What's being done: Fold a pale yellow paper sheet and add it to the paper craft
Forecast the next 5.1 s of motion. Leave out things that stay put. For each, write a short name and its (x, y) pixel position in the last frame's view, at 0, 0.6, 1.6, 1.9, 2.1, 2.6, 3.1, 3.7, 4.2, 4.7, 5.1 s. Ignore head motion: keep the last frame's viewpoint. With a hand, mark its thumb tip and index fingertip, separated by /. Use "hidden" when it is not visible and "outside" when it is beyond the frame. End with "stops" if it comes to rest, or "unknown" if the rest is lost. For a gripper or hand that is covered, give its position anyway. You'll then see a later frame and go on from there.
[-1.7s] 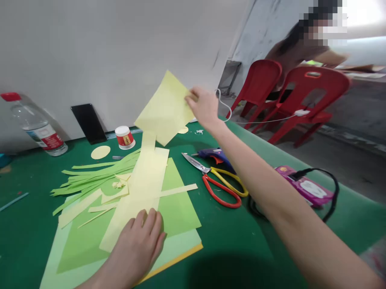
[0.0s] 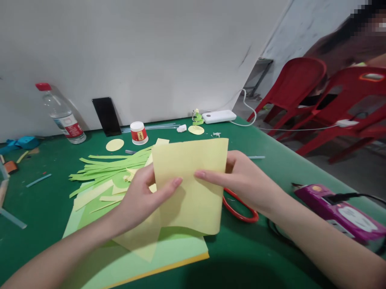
pale yellow paper sheet: (191, 186) (184, 193) (180, 209) (180, 211) (181, 211) (181, 211) (181, 212) (178, 192) (205, 233) (206, 255) (191, 256)
left hand: (180, 179)/(187, 167) (168, 173)/(168, 173) (171, 185)/(189, 160) (170, 182)/(188, 160) (171, 182)/(189, 162) (171, 179)/(186, 159) (171, 179)/(185, 160) (154, 159)/(161, 140) (143, 141)/(168, 144) (193, 223)/(163, 215) (189, 222)/(158, 209)
right hand: (191, 180)/(184, 168) (190, 192)/(182, 176) (186, 205)/(179, 194) (185, 208)/(181, 200) (185, 204)/(182, 201) (185, 206)/(180, 195) (186, 206)/(181, 195) (199, 175)/(202, 177) (197, 196)/(206, 198) (190, 221)/(198, 222) (197, 222)/(200, 222)

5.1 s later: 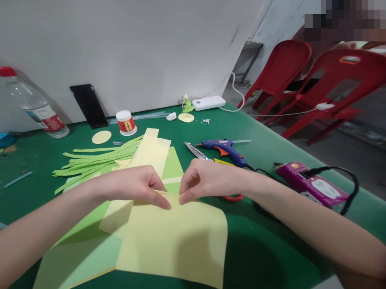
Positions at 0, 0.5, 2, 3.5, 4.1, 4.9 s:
pale yellow paper sheet: (175, 238) (155, 218) (168, 198) (172, 167) (173, 170) (179, 173)
left hand: (173, 207)/(142, 197) (149, 192)/(124, 195) (151, 185)/(151, 190) (158, 168)/(161, 170) (156, 169)/(160, 167) (152, 175)/(155, 174)
right hand: (181, 206)/(185, 206) (186, 179)/(181, 186) (175, 173)/(173, 166) (193, 143)/(206, 155) (192, 147)/(208, 161) (206, 153)/(221, 171)

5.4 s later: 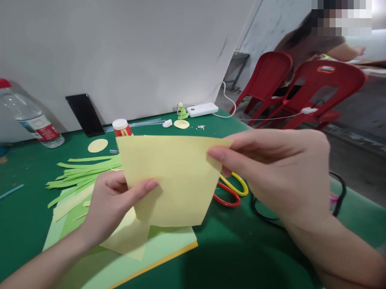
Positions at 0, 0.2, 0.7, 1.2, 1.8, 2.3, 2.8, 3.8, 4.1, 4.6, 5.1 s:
pale yellow paper sheet: (171, 179) (180, 168) (176, 220) (185, 212) (192, 210) (185, 217) (182, 238) (194, 212) (176, 212) (167, 216) (169, 218)
left hand: (151, 181)/(155, 184) (149, 173)/(153, 177) (167, 195)/(139, 208) (167, 187)/(169, 193) (162, 171)/(165, 176) (170, 189)/(168, 200) (178, 211)/(179, 225) (152, 168)/(154, 175) (171, 196)/(173, 203) (156, 192)/(159, 199) (158, 189)/(156, 197)
right hand: (206, 151)/(210, 164) (212, 135)/(220, 151) (197, 196)/(207, 197) (190, 207)/(195, 208) (200, 205)/(201, 206) (196, 210)/(194, 211) (185, 210)/(186, 216) (187, 184)/(193, 193) (178, 188)/(174, 193) (190, 183)/(192, 189) (187, 180)/(185, 181)

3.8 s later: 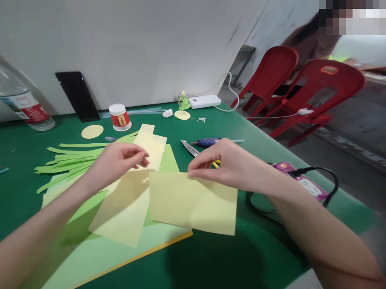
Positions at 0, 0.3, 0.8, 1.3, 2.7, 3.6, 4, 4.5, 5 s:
pale yellow paper sheet: (193, 202) (174, 201) (165, 205) (167, 207) (186, 198) (180, 172) (171, 193) (174, 199) (175, 200)
left hand: (151, 156)/(152, 163) (169, 186)/(171, 193) (155, 180)/(157, 188) (157, 178)/(154, 187) (162, 180)/(167, 195) (150, 149)/(154, 157) (166, 171)/(172, 173) (165, 174)/(174, 179) (170, 178)/(172, 174)
right hand: (188, 174)/(192, 183) (177, 178)/(173, 182) (192, 173)/(192, 179) (189, 169)/(186, 170) (181, 149)/(181, 157) (200, 135)/(199, 139) (176, 170)/(174, 172) (178, 175)/(173, 181) (181, 177)/(177, 186)

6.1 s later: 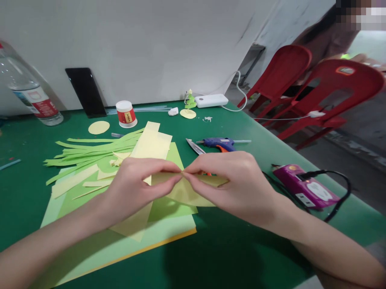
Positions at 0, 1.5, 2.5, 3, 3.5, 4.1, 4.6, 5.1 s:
pale yellow paper sheet: (186, 190) (186, 181) (172, 172) (158, 152) (166, 156) (193, 169) (180, 198) (182, 177)
left hand: (177, 176)/(181, 173) (153, 148)/(153, 152) (156, 158)/(167, 165) (130, 127)/(132, 122) unknown
right hand: (191, 172)/(189, 182) (191, 162)/(191, 172) (197, 158)/(195, 161) (221, 134)/(221, 137) (187, 150)/(186, 156) (204, 139)/(198, 143) (188, 164)/(169, 166) (192, 168)/(196, 175)

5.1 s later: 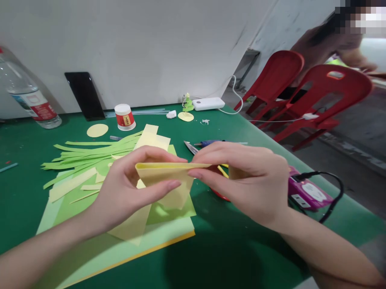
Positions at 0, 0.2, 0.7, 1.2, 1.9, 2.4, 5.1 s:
pale yellow paper sheet: (180, 181) (177, 185) (178, 196) (178, 195) (177, 194) (180, 204) (183, 249)
left hand: (177, 181)/(178, 168) (171, 179)/(181, 174) (173, 188)/(180, 185) (175, 189)/(179, 187) (177, 185)/(177, 192) (166, 171)/(133, 187) unknown
right hand: (189, 171)/(193, 178) (188, 174)/(190, 184) (191, 180)/(186, 193) (189, 179)/(188, 193) (201, 167)/(204, 189) (200, 166)/(202, 172) (176, 231)/(178, 227)

